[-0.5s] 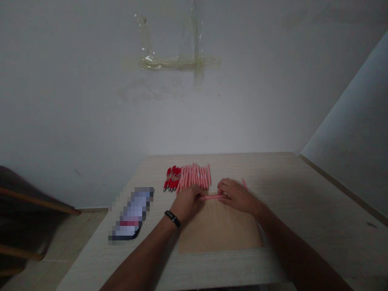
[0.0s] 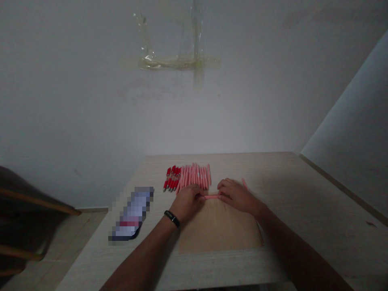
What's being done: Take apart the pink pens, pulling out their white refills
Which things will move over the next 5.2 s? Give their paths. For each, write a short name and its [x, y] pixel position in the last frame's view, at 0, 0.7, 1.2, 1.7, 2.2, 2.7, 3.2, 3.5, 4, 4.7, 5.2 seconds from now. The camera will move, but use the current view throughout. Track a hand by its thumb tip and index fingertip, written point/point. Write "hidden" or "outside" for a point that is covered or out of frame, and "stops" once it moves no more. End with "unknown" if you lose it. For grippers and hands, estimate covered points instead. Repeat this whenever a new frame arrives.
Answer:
pink pen upper barrel with clip: [204, 197] [204, 198] [204, 198] [204, 198] [202, 198] [203, 199] [206, 209] stops
pink pen lower barrel: [218, 196] [220, 196] [220, 197] [222, 196] [227, 194] [230, 191] [227, 195] [223, 198] [224, 196] [230, 194] [228, 195]
left hand: [203, 198]/[204, 199] [203, 199]/[204, 199] [203, 199]/[204, 200] [205, 199]/[204, 200] [201, 200]/[201, 200] [203, 201]/[199, 201] [210, 203]/[203, 204] [207, 201]/[208, 200] [203, 201]/[203, 201] [197, 202]/[199, 202] [198, 204]/[199, 203]
right hand: [219, 197]/[221, 198] [218, 198]/[220, 197] [217, 200]/[216, 198] [221, 199]/[220, 197] [226, 196]/[225, 194] [229, 192]/[229, 192] [226, 196]/[226, 195] [222, 200]/[221, 198] [223, 199]/[223, 197] [228, 195]/[229, 194] [225, 197]/[226, 195]

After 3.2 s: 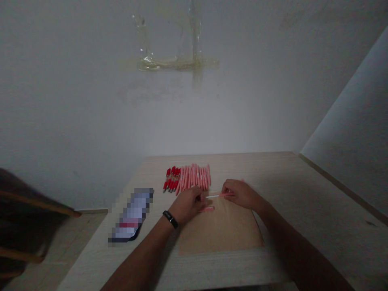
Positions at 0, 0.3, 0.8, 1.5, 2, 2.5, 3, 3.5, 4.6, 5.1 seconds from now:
pink pen lower barrel: [227, 195] [222, 199] [224, 197] [230, 194] [228, 196] [228, 189] [227, 195] [228, 195] [223, 196] [220, 198]
white pen refill: [215, 196] [213, 199] [211, 199] [207, 200] [207, 202] [207, 200] [207, 199] [207, 199] [207, 207] [207, 207]
left hand: [209, 203]/[203, 204] [207, 201]/[207, 201] [203, 201]/[203, 202] [197, 203]/[199, 203] [198, 204]/[199, 204] [198, 203]/[200, 203] [197, 202]/[200, 202] [197, 202]/[200, 202] [200, 202]/[202, 203] [210, 202]/[209, 203]
right hand: [226, 197]/[225, 195] [221, 201]/[220, 199] [223, 199]/[223, 198] [228, 196]/[229, 194] [225, 197]/[226, 195] [229, 193]/[225, 188] [225, 198]/[224, 196] [225, 199]/[226, 198] [221, 200]/[221, 199] [213, 203]/[216, 201]

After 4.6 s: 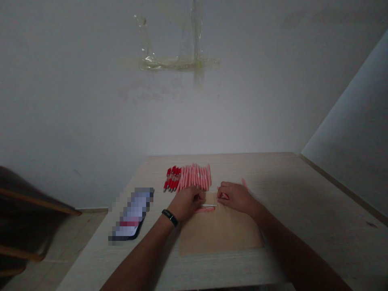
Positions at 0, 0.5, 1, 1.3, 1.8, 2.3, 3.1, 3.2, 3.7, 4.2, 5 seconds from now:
pink pen upper barrel with clip: [205, 210] [205, 210] [205, 210] [205, 210] [205, 210] [207, 212] [206, 207] [207, 207] [208, 199] stops
left hand: [200, 202]/[202, 203] [210, 202]/[210, 203] [205, 201]/[205, 202] [204, 203]/[204, 203] [206, 209]/[200, 207] [202, 215]/[200, 210] [209, 208]/[204, 206] [209, 207]/[205, 206] [201, 201]/[201, 202] stops
right hand: [221, 200]/[221, 199] [213, 203]/[216, 201] [225, 194]/[216, 184] [225, 198]/[219, 195] [228, 198]/[223, 196] [225, 201]/[221, 197] [216, 207]/[214, 202] [214, 208]/[214, 204] [219, 200]/[219, 198] [217, 201]/[218, 199] [219, 206]/[218, 202]

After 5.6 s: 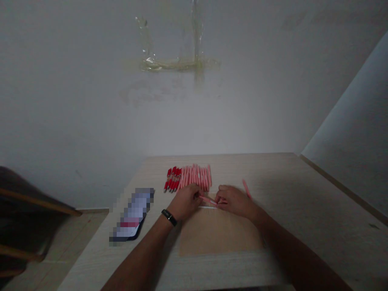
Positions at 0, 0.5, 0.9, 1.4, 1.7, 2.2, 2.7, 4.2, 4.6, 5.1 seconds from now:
pink pen upper barrel with clip: [206, 199] [207, 200] [207, 201] [208, 199] [207, 196] [207, 198] [206, 197] [211, 217] stops
pink pen lower barrel: [221, 205] [223, 203] [222, 204] [223, 201] [225, 199] [223, 201] [221, 203] [229, 206] stops
left hand: [199, 200]/[202, 198] [202, 201]/[201, 201] [203, 203]/[202, 202] [204, 200]/[203, 201] [203, 197]/[202, 197] [204, 199]/[202, 200] [204, 198]/[205, 199] [202, 195]/[199, 197] [194, 190]/[194, 193] [210, 211]/[210, 204]
right hand: [217, 206]/[217, 204] [217, 204]/[218, 202] [218, 206]/[218, 204] [220, 201]/[220, 200] [224, 198]/[224, 198] [218, 203]/[218, 201] [214, 205]/[216, 203] [225, 194]/[226, 194] [226, 193]/[227, 193] [226, 198]/[226, 197]

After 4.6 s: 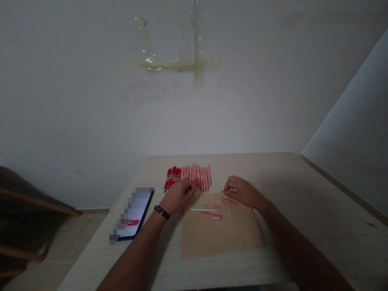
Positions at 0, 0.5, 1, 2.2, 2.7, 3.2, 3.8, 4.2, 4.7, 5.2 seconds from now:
small pale pen clicker piece: [231, 191] hidden hidden hidden hidden [225, 191] [220, 191] [217, 190] [216, 192] [213, 194]
left hand: [194, 190]/[194, 192] [210, 210]/[209, 203] [211, 220]/[209, 213] [212, 200]/[215, 202] [211, 203]/[213, 203] [207, 194]/[211, 193] [203, 195]/[207, 195] [205, 196]/[209, 197] stops
right hand: [226, 192]/[227, 193] [226, 197]/[226, 196] [222, 199]/[223, 199] [218, 207]/[219, 205] [222, 201]/[223, 201] [223, 194]/[222, 195] [217, 192]/[213, 188] [214, 193]/[214, 192] [220, 192]/[221, 193] [217, 195]/[219, 197]

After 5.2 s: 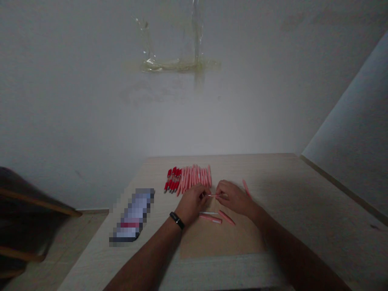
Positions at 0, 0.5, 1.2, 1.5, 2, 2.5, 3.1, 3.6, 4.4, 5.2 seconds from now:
pink pen upper barrel with clip: [212, 219] [212, 219] [212, 219] [212, 219] [213, 220] [209, 198] [209, 200] [208, 199] [205, 199] [209, 213]
white pen refill: [208, 213] [208, 213] [208, 213] [208, 213] [208, 213] [208, 213] [208, 213] [208, 213] [203, 215] [217, 194]
small pale pen clicker piece: [213, 195] [213, 195] [214, 198] [219, 194] [221, 191] [220, 193] [216, 198] hidden hidden hidden
left hand: [208, 197]/[209, 197] [209, 197]/[209, 197] [213, 202]/[214, 197] [213, 203]/[210, 196] [213, 224]/[211, 217] [207, 201]/[203, 202] [208, 202]/[206, 201] [211, 202]/[207, 201] [203, 201]/[201, 201] [208, 214]/[204, 210]
right hand: [218, 196]/[220, 198] [218, 196]/[220, 198] [215, 201]/[218, 200] [221, 196]/[222, 196] [225, 193]/[225, 193] [224, 193]/[224, 194] [216, 201]/[220, 200] [216, 208]/[220, 205] [215, 215]/[214, 215] [226, 195]/[227, 195]

